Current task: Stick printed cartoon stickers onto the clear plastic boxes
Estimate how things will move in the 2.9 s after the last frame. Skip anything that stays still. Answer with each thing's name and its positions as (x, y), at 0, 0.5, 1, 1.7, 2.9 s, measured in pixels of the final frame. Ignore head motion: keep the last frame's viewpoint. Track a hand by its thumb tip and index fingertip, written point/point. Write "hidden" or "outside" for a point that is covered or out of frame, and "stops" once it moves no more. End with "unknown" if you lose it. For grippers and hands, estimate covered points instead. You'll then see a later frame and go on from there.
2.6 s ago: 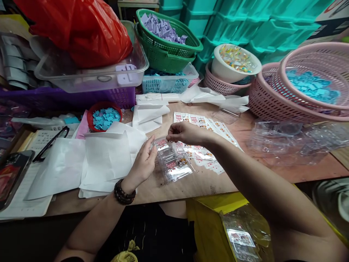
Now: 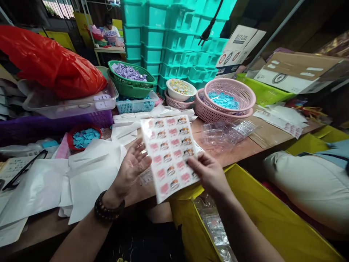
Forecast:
sheet of cartoon stickers: (171, 155) (144, 226) (132, 243) (130, 238) (129, 234)
left hand: (149, 155)/(145, 140) (141, 181)/(128, 156) (146, 199)/(150, 200) (146, 193)/(148, 196) (146, 192)/(138, 205)
right hand: (188, 156)/(193, 161) (155, 186)/(160, 186) (150, 200)/(157, 200) (151, 196)/(150, 193) (150, 210)/(141, 215)

